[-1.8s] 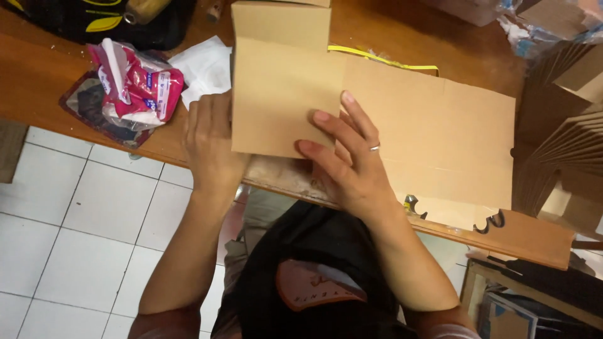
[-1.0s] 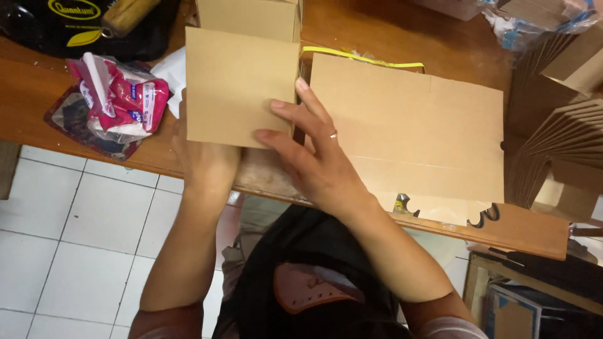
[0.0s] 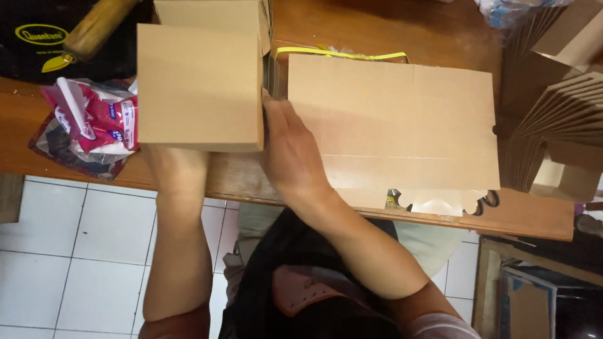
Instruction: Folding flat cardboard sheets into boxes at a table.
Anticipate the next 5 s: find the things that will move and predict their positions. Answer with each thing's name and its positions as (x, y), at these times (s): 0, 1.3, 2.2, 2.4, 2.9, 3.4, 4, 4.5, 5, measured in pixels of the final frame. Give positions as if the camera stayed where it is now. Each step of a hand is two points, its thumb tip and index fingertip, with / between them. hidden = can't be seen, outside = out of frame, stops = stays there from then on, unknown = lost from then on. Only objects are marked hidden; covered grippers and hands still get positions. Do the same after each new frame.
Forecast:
folded brown cardboard box: (203, 92) (175, 80) (169, 82) (170, 80) (185, 82) (192, 102) (193, 115) (189, 125) (217, 100)
left hand: (221, 110)/(214, 102) (212, 120)/(202, 109) (214, 132)/(203, 122) (212, 135)/(200, 124) (212, 139)/(199, 129) (218, 140)/(204, 130) (250, 156)/(228, 139) (238, 183)/(252, 180) (232, 142)/(225, 122)
right hand: (266, 133)/(261, 96) (251, 121)/(253, 93) (246, 123)/(246, 105) (245, 123)/(249, 98) (257, 133)/(251, 115) (257, 149)/(259, 110) (302, 184)/(290, 150) (409, 206)/(419, 168) (408, 202)/(421, 167)

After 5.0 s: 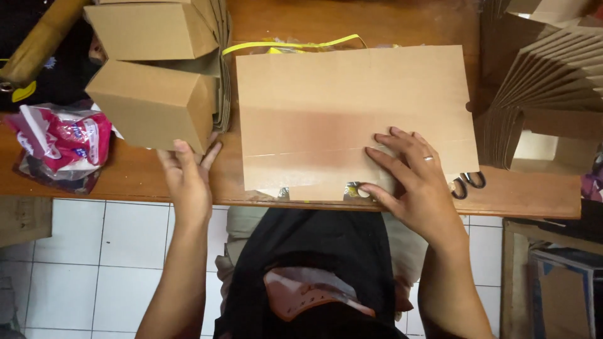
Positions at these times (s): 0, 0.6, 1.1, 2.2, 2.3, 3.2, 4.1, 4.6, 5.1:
flat die-cut cardboard sheet: (355, 121) (355, 121) (364, 127) (367, 133) (368, 132) (367, 126) (366, 124) (378, 145) (380, 132)
left hand: (175, 145)/(173, 126) (239, 198)/(232, 185) (323, 198)/(315, 176) (323, 212)/(324, 181) (322, 205)/(325, 175) (324, 177)/(323, 158) (306, 188)/(309, 157) (290, 214)/(286, 171) (280, 184)/(296, 172)
right hand: (362, 189)/(369, 151) (360, 201)/(367, 154) (374, 203)/(373, 159) (361, 205)/(355, 167) (362, 202)/(356, 169) (356, 169)/(348, 152) (333, 176)/(339, 153) (332, 194)/(326, 169) (340, 182)/(342, 137)

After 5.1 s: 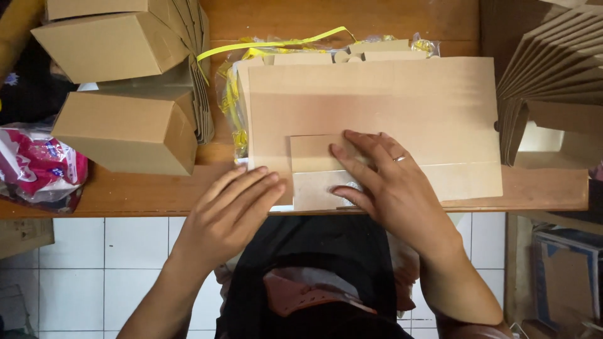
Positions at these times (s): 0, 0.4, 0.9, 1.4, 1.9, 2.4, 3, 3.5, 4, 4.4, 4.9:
flat die-cut cardboard sheet: (374, 134) (376, 133) (378, 134) (378, 137) (376, 134) (377, 135) (377, 134) (381, 140) (376, 139) (373, 142) (374, 147)
left hand: (266, 201)/(282, 186) (279, 171)/(264, 142) (305, 206)/(288, 162) (289, 172)/(287, 152) (291, 170)/(288, 145) (291, 170)/(289, 147) (311, 176)/(322, 147) (295, 112)/(269, 68) (291, 96)/(259, 58) (335, 169)/(324, 100) (336, 180)/(316, 87)
right hand: (332, 192)/(332, 145) (333, 191)/(334, 150) (334, 190)/(334, 152) (333, 190)/(332, 150) (335, 189)/(334, 150) (335, 190)/(333, 150) (349, 184)/(346, 151) (357, 185)/(351, 152) (363, 165)/(366, 133) (339, 131)/(340, 72) (344, 117)/(343, 77)

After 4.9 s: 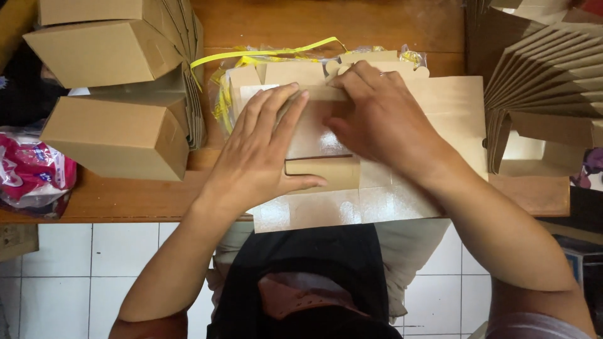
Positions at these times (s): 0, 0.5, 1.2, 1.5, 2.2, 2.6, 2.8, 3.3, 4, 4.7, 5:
left hand: (326, 185)/(306, 94) (329, 175)/(299, 99) (324, 146)/(287, 77) (329, 145)/(291, 76) (320, 148)/(319, 120) (330, 174)/(318, 128) (325, 167)/(315, 128) (286, 126)/(253, 81) (301, 140)/(279, 144) (300, 152)/(283, 130) (300, 150)/(282, 130)
right hand: (334, 124)/(333, 85) (329, 134)/(320, 103) (336, 171)/(327, 101) (341, 167)/(336, 90) (339, 169)/(334, 107) (335, 179)/(325, 122) (320, 176)/(321, 118) stops

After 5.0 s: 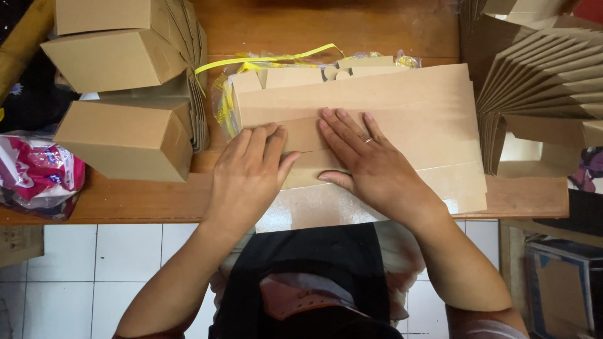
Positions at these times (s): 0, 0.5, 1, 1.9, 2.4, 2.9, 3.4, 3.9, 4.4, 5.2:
left hand: (299, 152)/(282, 133) (299, 152)/(282, 133) (301, 153)/(283, 133) (301, 153)/(283, 134) (297, 150)/(283, 136) (307, 161)/(285, 132) stops

